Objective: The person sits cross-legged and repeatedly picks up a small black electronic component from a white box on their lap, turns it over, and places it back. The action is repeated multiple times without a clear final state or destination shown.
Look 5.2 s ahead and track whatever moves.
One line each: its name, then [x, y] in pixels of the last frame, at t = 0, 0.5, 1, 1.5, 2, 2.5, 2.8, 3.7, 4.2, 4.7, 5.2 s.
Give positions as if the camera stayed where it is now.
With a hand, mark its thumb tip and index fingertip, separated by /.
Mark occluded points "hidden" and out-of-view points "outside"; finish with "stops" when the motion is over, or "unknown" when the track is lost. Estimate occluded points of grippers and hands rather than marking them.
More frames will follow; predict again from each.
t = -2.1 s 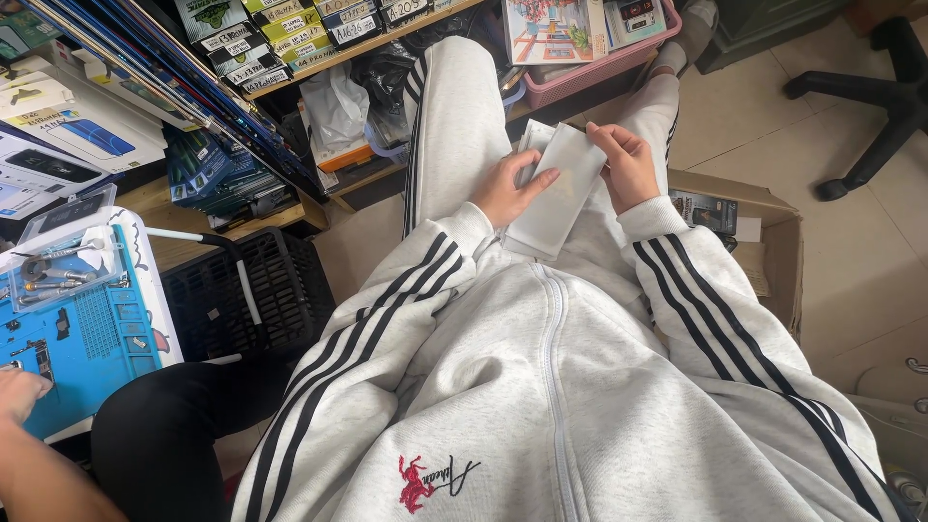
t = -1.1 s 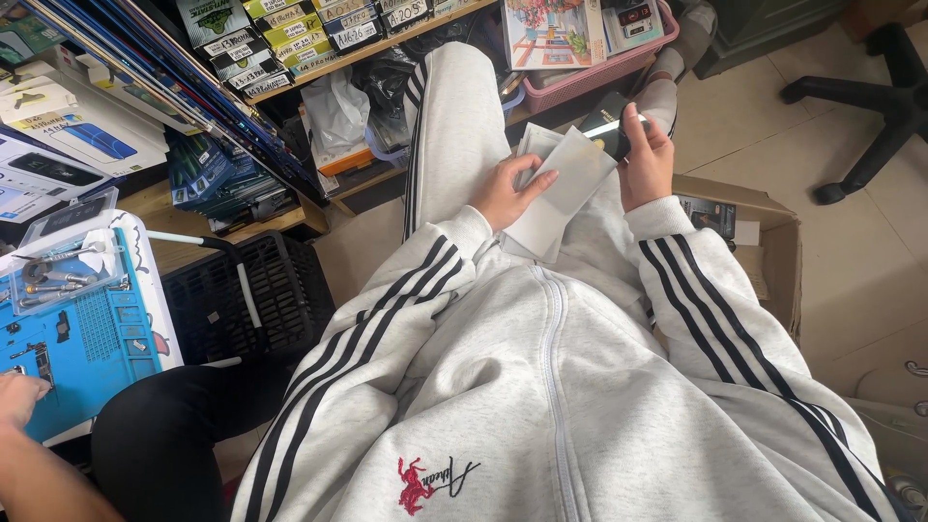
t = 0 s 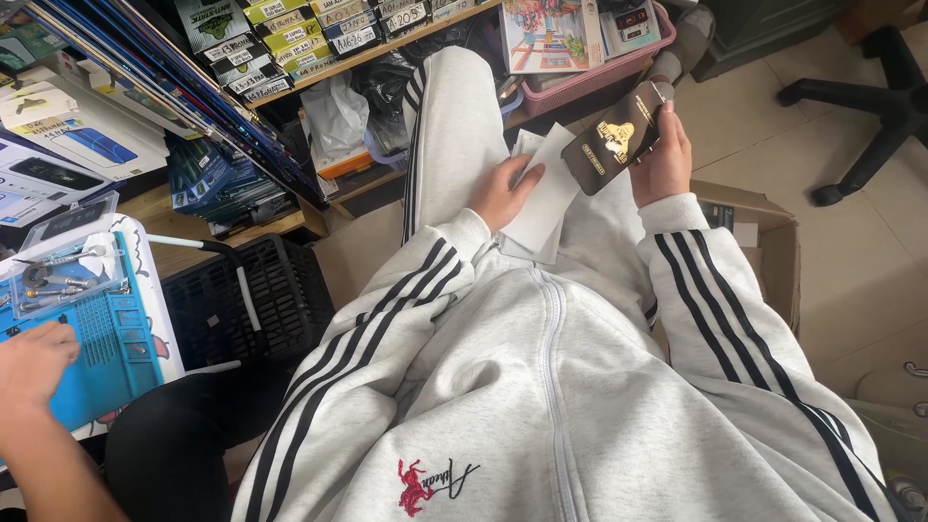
black screen protector with gold logo: [616, 138] [592, 148] [586, 146] [575, 138] [575, 141] [578, 147] [577, 147] [570, 142] [567, 138] [564, 141] [553, 131]
left hand: [551, 165]/[544, 164] [543, 168]/[540, 175] [542, 164]/[519, 185] [545, 165]/[537, 166] [546, 166]/[541, 171] [544, 175]/[539, 186] [545, 176]/[539, 186] [545, 160]/[541, 156] [537, 170]/[538, 170] [562, 170]/[561, 180] [527, 169]/[530, 186]
right hand: [667, 101]/[653, 103] [638, 108]/[627, 118] [603, 130]/[623, 90] [561, 155]/[550, 135] [586, 145]/[595, 107] [578, 145]/[565, 128] [578, 146]/[564, 129] [555, 156]/[549, 131] [546, 149]/[547, 119] [546, 153]/[545, 126] [538, 158]/[534, 113]

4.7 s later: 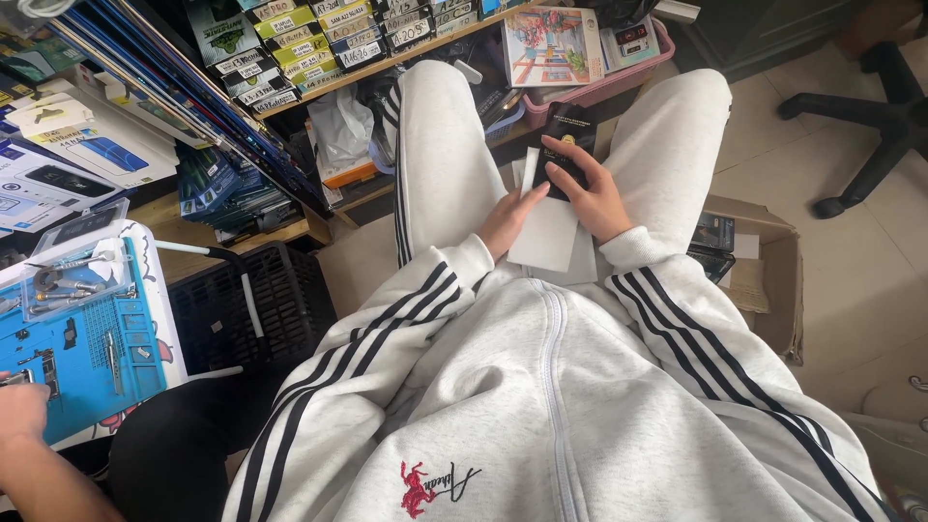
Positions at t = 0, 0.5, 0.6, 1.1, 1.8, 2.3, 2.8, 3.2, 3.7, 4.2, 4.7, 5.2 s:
black screen protector with gold logo: [563, 151] [552, 141] [548, 142] [531, 131] [538, 137] [559, 147] [561, 150] stops
white packaging sleeves: [545, 218] [535, 210] [535, 208] [528, 201] [529, 203] [536, 213] stops
left hand: [560, 179]/[559, 189] [527, 178]/[530, 195] [525, 177]/[529, 188] [515, 159]/[519, 160] [515, 165]/[516, 159] [529, 180]/[532, 176] [532, 177]/[539, 180] [524, 185]/[531, 188] [528, 188]/[534, 199] [529, 190]/[534, 201] [527, 184]/[533, 190] [530, 181]/[537, 185]
right hand: [545, 162]/[543, 136] [536, 167]/[532, 124] [543, 162]/[548, 115] [539, 176]/[523, 153] [538, 196]/[519, 175] [584, 142]/[598, 100] [564, 158]/[561, 113] [561, 157]/[541, 129] [572, 150]/[555, 119] [591, 140]/[589, 99] [582, 143]/[588, 103] [572, 148]/[582, 104]

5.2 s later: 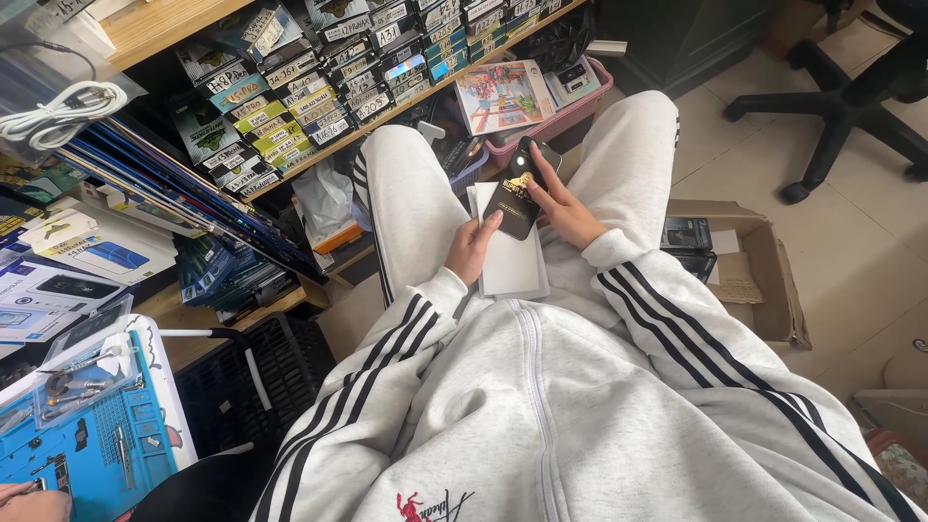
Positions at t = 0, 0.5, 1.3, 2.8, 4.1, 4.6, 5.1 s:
right hand: [525, 179]/[527, 141] [513, 197]/[502, 167] [510, 203]/[494, 178] [509, 201]/[495, 176] [528, 182]/[515, 156] [532, 175]/[525, 142] [522, 187]/[500, 173]

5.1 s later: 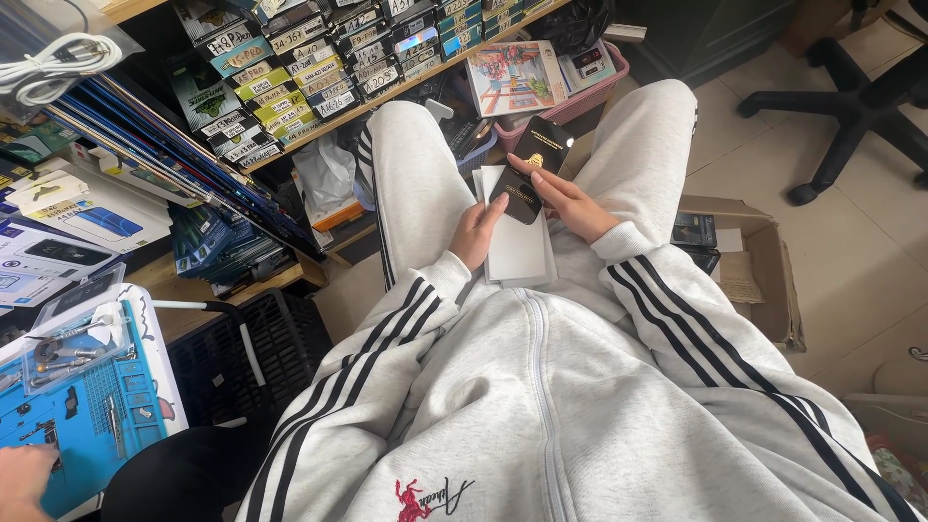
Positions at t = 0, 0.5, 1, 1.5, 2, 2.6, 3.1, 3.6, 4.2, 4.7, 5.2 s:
black screen protector with gold logo: [529, 168] [533, 169] [525, 164] [513, 157] [504, 150] [525, 161] [527, 163] [532, 168] [529, 170] stops
left hand: [500, 202]/[508, 202] [502, 203]/[509, 205] [497, 192]/[509, 199] [495, 183]/[505, 186] [486, 181]/[496, 189] [501, 197]/[510, 210] [495, 199]/[504, 203] [506, 200]/[513, 220] [507, 195]/[501, 227] [507, 198]/[503, 227] [504, 201]/[512, 213]
right hand: [534, 173]/[511, 158] [541, 166]/[526, 138] [527, 178]/[506, 166] [531, 177]/[511, 157] [514, 194]/[495, 205] [553, 154]/[554, 120] [526, 182]/[507, 171] [541, 164]/[536, 128] [522, 180]/[504, 172] stops

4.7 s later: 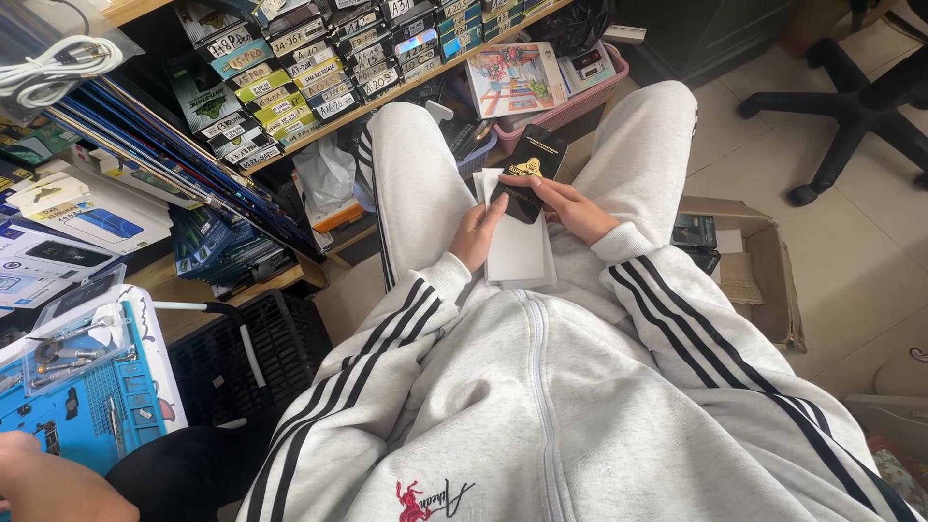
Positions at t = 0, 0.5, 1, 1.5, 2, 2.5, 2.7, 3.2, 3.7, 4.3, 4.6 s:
left hand: [507, 198]/[503, 227] [504, 202]/[512, 214] stops
right hand: [525, 174]/[506, 173] [525, 177]/[507, 170] [524, 190]/[503, 179] [525, 191]/[503, 181] [525, 191]/[503, 181] [523, 192]/[503, 182] [523, 192]/[502, 181] [519, 199]/[500, 184] stops

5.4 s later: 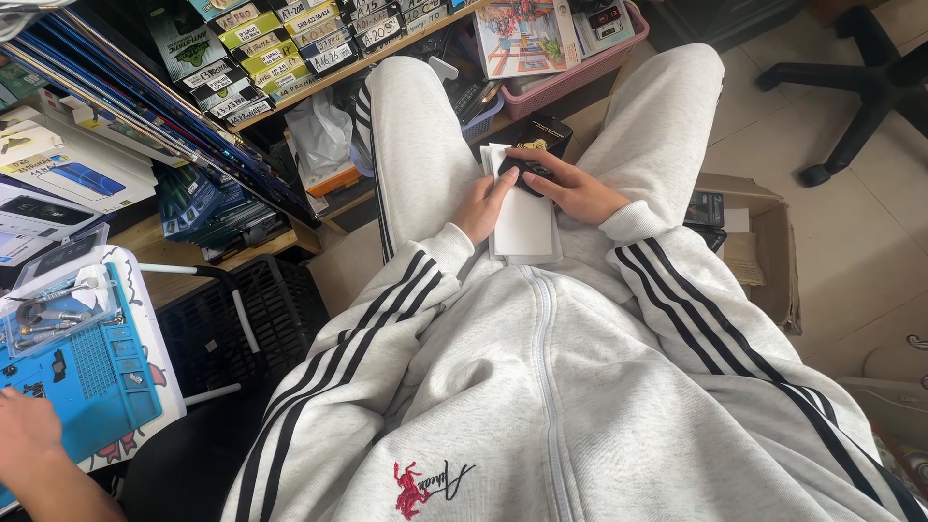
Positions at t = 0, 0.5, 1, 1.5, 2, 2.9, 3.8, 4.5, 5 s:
black screen protector with gold logo: [535, 154] [536, 157] [538, 152] [531, 141] [541, 147] [525, 130] [517, 131] [510, 124] [502, 120]
white packaging sleeves: [522, 207] [522, 208] [523, 207] [520, 201] [523, 204] [515, 193] [513, 198] [507, 190] [503, 186]
left hand: [520, 169]/[521, 186] [524, 168]/[522, 192] [518, 172]/[515, 196] [510, 168]/[511, 190] [515, 170]/[518, 193] [496, 156]/[504, 159] [504, 155]/[511, 159] [488, 149]/[495, 146] [482, 148]/[491, 147]
right hand: [523, 171]/[505, 149] [524, 172]/[508, 154] [524, 172]/[507, 146] [523, 163]/[509, 133] [536, 152]/[522, 118] [527, 165]/[508, 142] [533, 156]/[521, 129] [525, 173]/[504, 155] [521, 183]/[503, 200]

